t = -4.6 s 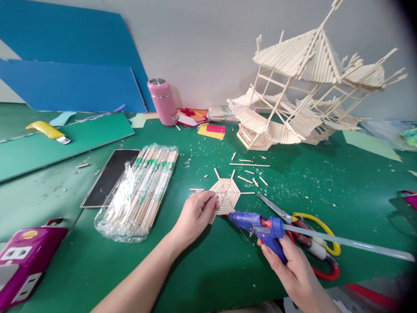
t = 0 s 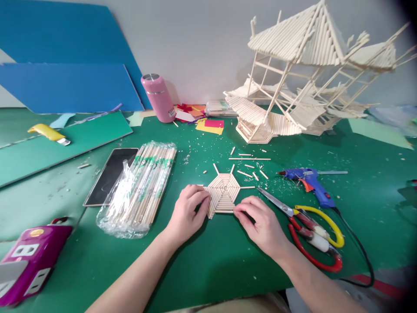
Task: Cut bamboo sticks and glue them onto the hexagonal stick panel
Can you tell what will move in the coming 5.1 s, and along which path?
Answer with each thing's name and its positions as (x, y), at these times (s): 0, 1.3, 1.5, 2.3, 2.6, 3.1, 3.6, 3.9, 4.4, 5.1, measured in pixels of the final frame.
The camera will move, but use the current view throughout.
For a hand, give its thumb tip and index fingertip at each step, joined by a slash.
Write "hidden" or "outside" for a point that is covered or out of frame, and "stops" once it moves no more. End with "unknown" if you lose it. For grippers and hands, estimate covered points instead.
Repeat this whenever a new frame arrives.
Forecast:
left hand: (208, 199)/(213, 198) (215, 211)/(219, 203) stops

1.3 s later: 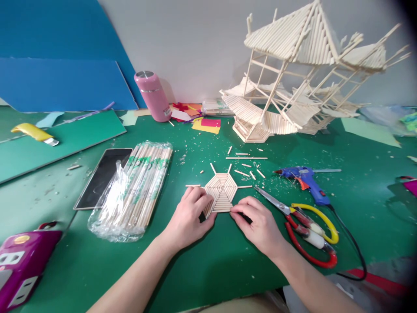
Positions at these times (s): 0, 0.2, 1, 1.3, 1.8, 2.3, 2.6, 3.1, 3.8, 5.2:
left hand: (213, 211)/(216, 203) (213, 211)/(216, 203) (212, 211)/(216, 202) (212, 211)/(216, 202) (211, 211)/(216, 202) (211, 211)/(217, 203) (212, 211)/(217, 202) (212, 212)/(217, 202) (212, 212)/(217, 203) (198, 201)/(202, 193)
right hand: (236, 212)/(230, 213) (239, 213)/(232, 212) (238, 211)/(234, 212) (237, 211)/(234, 212) (240, 213)/(234, 207) (240, 213)/(234, 209) (237, 213)/(234, 209) (238, 212)/(234, 209) (240, 212)/(234, 209) (265, 205)/(265, 207)

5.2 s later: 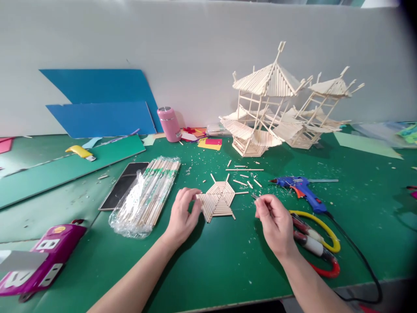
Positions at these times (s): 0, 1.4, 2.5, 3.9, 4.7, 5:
long bamboo stick: (244, 170) (246, 169) (230, 212) (220, 218) stops
left hand: (199, 201)/(203, 195) (237, 171)/(236, 167) (206, 200)/(215, 198) (213, 216)/(219, 201) stops
right hand: (256, 203)/(257, 206) (264, 206)/(265, 195) (245, 212)/(236, 209) (237, 216)/(235, 217) stops

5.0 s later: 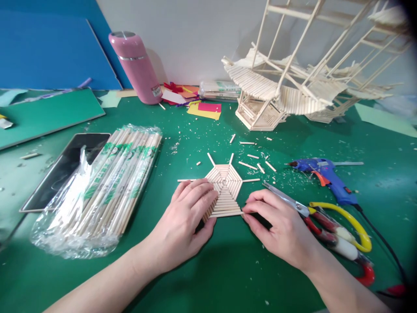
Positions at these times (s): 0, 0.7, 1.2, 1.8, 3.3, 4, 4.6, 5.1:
red and yellow scissors: (321, 227) (321, 227) (321, 227) (321, 227) (321, 227) (321, 227) (317, 224) (309, 227)
long bamboo stick: (220, 215) (221, 214) (221, 214) (220, 215) (237, 225) (256, 235) (205, 132) (221, 154)
left hand: (211, 214)/(221, 196) (211, 214)/(223, 196) (211, 215)/(222, 197) (213, 219)/(223, 196) (233, 231)/(238, 210) (250, 245)/(252, 249) (205, 164)/(214, 170) (212, 181)/(219, 188)
right hand: (250, 215)/(244, 216) (250, 213)/(242, 215) (249, 214)/(244, 216) (250, 213)/(244, 217) (261, 223)/(259, 230) (268, 237)/(265, 246) (333, 242)/(329, 215) (321, 244)/(312, 211)

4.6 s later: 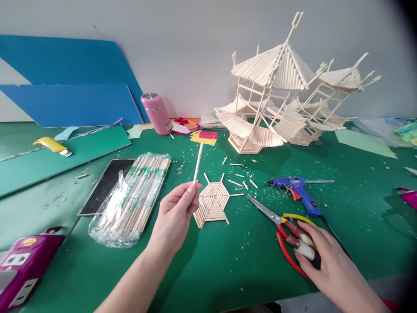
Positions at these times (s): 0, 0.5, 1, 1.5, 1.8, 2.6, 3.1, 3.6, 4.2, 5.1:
red and yellow scissors: (291, 233) (274, 231) (249, 234) (246, 236) (248, 238) (252, 249) (253, 244) (254, 245) (256, 247) (257, 247)
long bamboo stick: (197, 167) (210, 178) (226, 193) (234, 201) (238, 206) (246, 223) (244, 216) (244, 213) (245, 216) (247, 216)
left hand: (196, 186)/(203, 189) (202, 196)/(208, 201) (212, 208)/(218, 211) (216, 213)/(222, 220) (218, 217)/(225, 226) (224, 230)/(229, 243) (225, 227)/(229, 238) (226, 226)/(229, 233) (224, 228)/(224, 236) (226, 228)/(228, 235)
right hand: (300, 246)/(297, 224) (277, 242)/(273, 219) (253, 257)/(253, 216) (244, 257)/(249, 217) (249, 254)/(249, 224) (253, 273)/(249, 233) (253, 268)/(248, 236) (256, 270)/(250, 241) (258, 269)/(251, 239) (260, 273)/(253, 243)

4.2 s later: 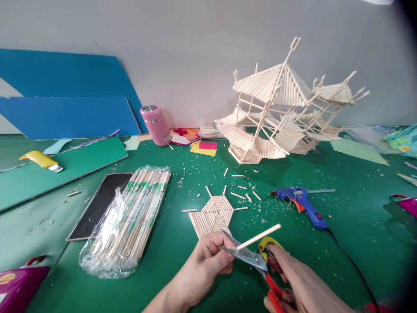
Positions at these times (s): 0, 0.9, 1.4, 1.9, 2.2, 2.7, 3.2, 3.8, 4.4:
red and yellow scissors: (267, 270) (269, 269) (268, 269) (270, 269) (270, 272) (269, 273) (278, 256) (291, 231) (291, 231)
long bamboo stick: (257, 237) (258, 237) (257, 236) (257, 236) (255, 235) (257, 239) (201, 189) (251, 250) (237, 286)
left hand: (236, 253)/(235, 261) (238, 252)/(238, 259) (237, 250)/(238, 258) (238, 254)/(239, 259) (235, 255)/(236, 262) (235, 258)/(235, 266) (199, 211)/(203, 218) (227, 255)/(229, 265) (227, 295)/(229, 302)

